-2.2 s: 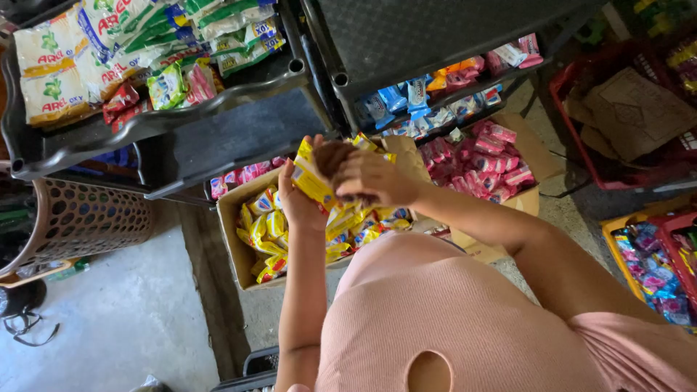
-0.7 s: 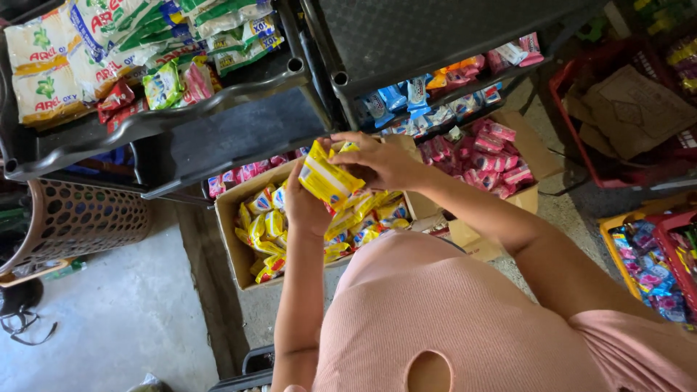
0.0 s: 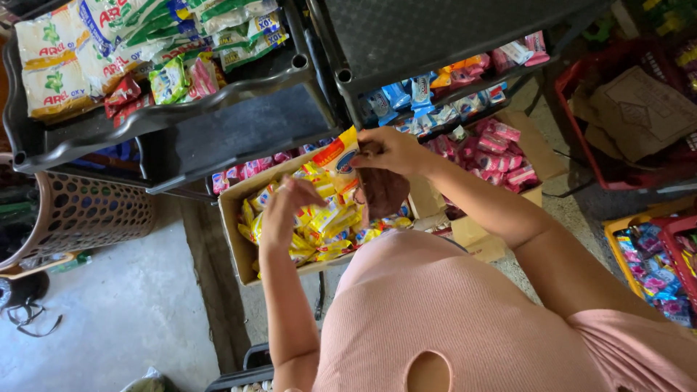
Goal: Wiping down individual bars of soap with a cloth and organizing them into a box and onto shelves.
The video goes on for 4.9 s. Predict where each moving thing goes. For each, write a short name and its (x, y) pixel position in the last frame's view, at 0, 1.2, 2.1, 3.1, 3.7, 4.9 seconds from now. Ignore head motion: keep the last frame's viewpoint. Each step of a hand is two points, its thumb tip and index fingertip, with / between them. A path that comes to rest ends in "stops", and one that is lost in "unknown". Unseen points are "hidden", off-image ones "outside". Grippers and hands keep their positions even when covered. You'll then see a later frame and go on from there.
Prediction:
strip of yellow soap packets: (338, 161) (322, 142) (338, 174) (332, 158) (310, 171) (300, 171)
brown cloth: (381, 185) (327, 170) (366, 179) (379, 198) (369, 167) (335, 190)
left hand: (286, 178)/(320, 192) (282, 160)/(312, 125) (293, 160)/(321, 135) (319, 200)/(347, 177) (251, 178)/(303, 122) (262, 178)/(291, 130)
right hand: (351, 166)/(356, 150) (326, 202)/(314, 200) (347, 118)/(335, 121) (346, 183)/(344, 159) (354, 158)/(353, 149) (330, 205)/(316, 181)

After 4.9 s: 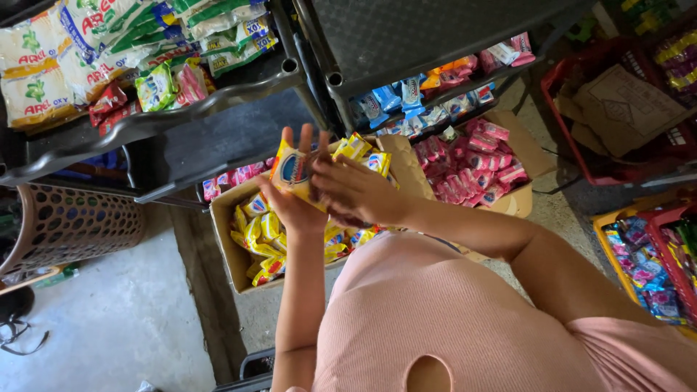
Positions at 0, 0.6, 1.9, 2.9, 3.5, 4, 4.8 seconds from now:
strip of yellow soap packets: (296, 172) (289, 178) (300, 158) (305, 164) (323, 187) (304, 177) (334, 187)
brown cloth: (332, 191) (371, 187) (362, 166) (339, 176) (356, 150) (368, 190) (364, 176)
left hand: (258, 180)/(286, 131) (259, 174)/(258, 118) (252, 186)/(301, 132) (266, 183)/(311, 142) (310, 182)/(302, 141) (266, 174)/(277, 125) (288, 190)/(343, 174)
right hand: (327, 206)/(312, 182) (351, 200)/(344, 184) (311, 196)/(281, 188) (294, 213)/(271, 186) (340, 104)/(329, 97) (347, 210)/(342, 184) (340, 185)/(336, 160)

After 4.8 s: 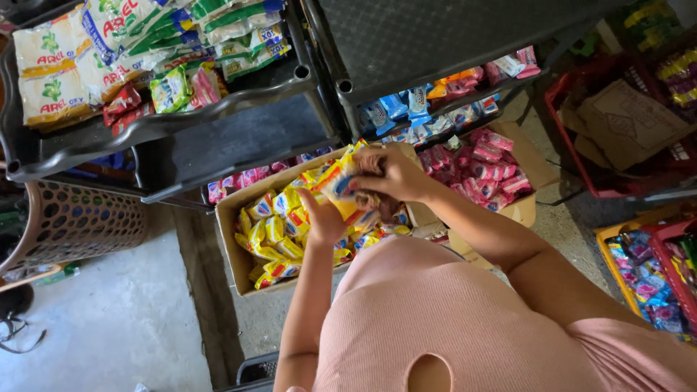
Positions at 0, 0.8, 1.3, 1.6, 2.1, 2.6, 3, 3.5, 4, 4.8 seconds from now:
strip of yellow soap packets: (342, 189) (325, 149) (322, 154) (332, 173) (343, 176) (326, 171) (329, 172) (349, 180) (352, 194) (364, 209)
brown cloth: (372, 180) (380, 179) (359, 168) (350, 143) (382, 178) (377, 169) (380, 187) (389, 195) (386, 172) (342, 154)
left hand: (297, 191)/(351, 178) (301, 174)/(333, 151) (299, 179)/(333, 146) (307, 174)/(342, 151) (277, 168)/(335, 138) (255, 168)/(313, 123) (263, 157)/(321, 132) (311, 184)/(361, 165) (290, 179)/(344, 145) (312, 177)/(355, 155)
right hand: (349, 187)/(346, 163) (324, 204)/(310, 167) (333, 222)/(312, 181) (335, 174)/(313, 137) (376, 117)/(366, 121) (363, 189)/(356, 161) (367, 208)/(360, 179) (368, 206)/(361, 178) (372, 180)/(369, 159) (341, 174)/(327, 134)

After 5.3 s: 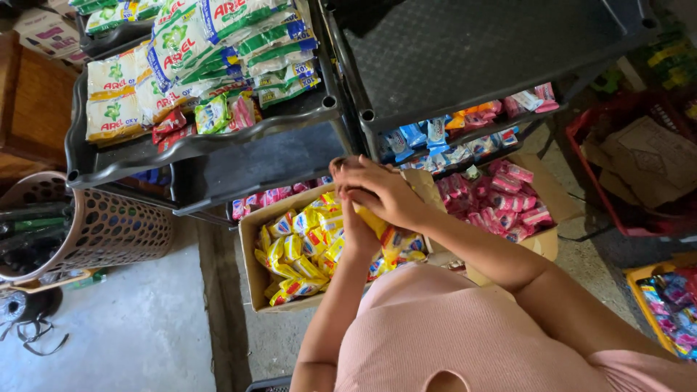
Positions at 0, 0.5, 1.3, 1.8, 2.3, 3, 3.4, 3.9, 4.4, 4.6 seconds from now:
strip of yellow soap packets: (372, 222) (365, 227) (361, 211) (359, 202) (359, 203) (364, 193) hidden hidden hidden (365, 218)
brown cloth: (351, 174) (355, 189) (357, 201) (420, 193) (406, 228) (396, 217) (354, 188) (357, 197) (356, 192) (371, 201)
left hand: (335, 190)/(373, 177) (325, 178)/(348, 165) (338, 184)/(362, 181) (322, 193)/(354, 163) (320, 189)/(355, 163) (340, 196)/(379, 197) (346, 201)/(381, 194) (325, 190)/(353, 190) (320, 197)/(360, 184) (326, 193)/(367, 182)
right hand: (346, 195)/(335, 175) (378, 211)/(386, 191) (362, 240)/(367, 217) (411, 216)/(405, 184) (406, 246)/(387, 214) (386, 219)/(379, 190) (360, 224)/(357, 200) (359, 225)/(358, 211) (351, 221)/(352, 208) (358, 193)/(358, 181)

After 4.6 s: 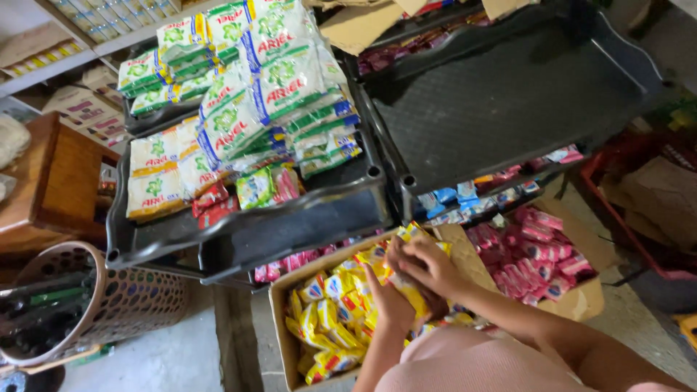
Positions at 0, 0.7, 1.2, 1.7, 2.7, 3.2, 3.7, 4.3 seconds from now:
strip of yellow soap packets: (409, 292) (404, 296) (399, 299) (413, 312) (443, 343) (443, 337) (438, 334) (432, 331)
brown cloth: (419, 278) (369, 250) (391, 267) (400, 284) (451, 329) (459, 326) (445, 310) (446, 318)
left hand: (368, 267)/(407, 254) (353, 253)/(382, 240) (359, 254)/(394, 248) (371, 259)/(399, 253) (392, 286)/(428, 285) (404, 275)/(443, 275) (416, 274)/(445, 283) (396, 289)/(431, 286)
right hand: (405, 270)/(403, 257) (366, 279)/(366, 265) (384, 265)/(382, 251) (400, 312)/(402, 294) (432, 332)/(435, 321) (445, 310)/(455, 305) (447, 338)/(459, 329) (429, 299)/(442, 294)

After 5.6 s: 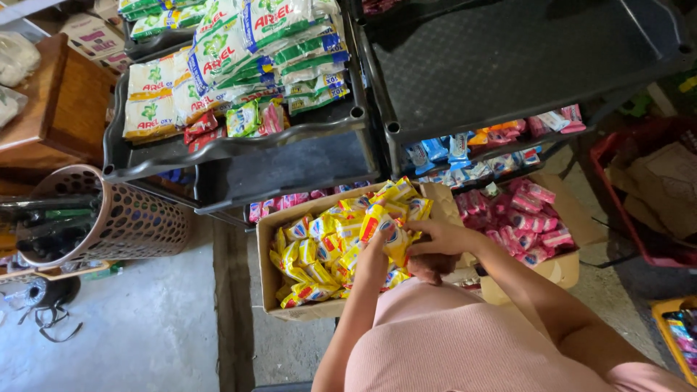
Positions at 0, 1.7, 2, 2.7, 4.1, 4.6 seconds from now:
strip of yellow soap packets: (386, 233) (392, 231) (388, 235) hidden (389, 219) (395, 224)
brown cloth: (431, 264) (433, 265) (436, 272) (383, 227) (428, 234) (430, 248)
left hand: (390, 226)/(383, 221) (377, 254)/(400, 242) (336, 218)/(378, 204) (343, 197)/(386, 179) (405, 205)/(406, 199) (390, 226)/(393, 214)
right hand: (410, 255)/(399, 234) (408, 255)/(406, 241) (411, 267)/(409, 245) (387, 261)/(375, 230) (399, 250)/(401, 214) (406, 240)/(410, 208)

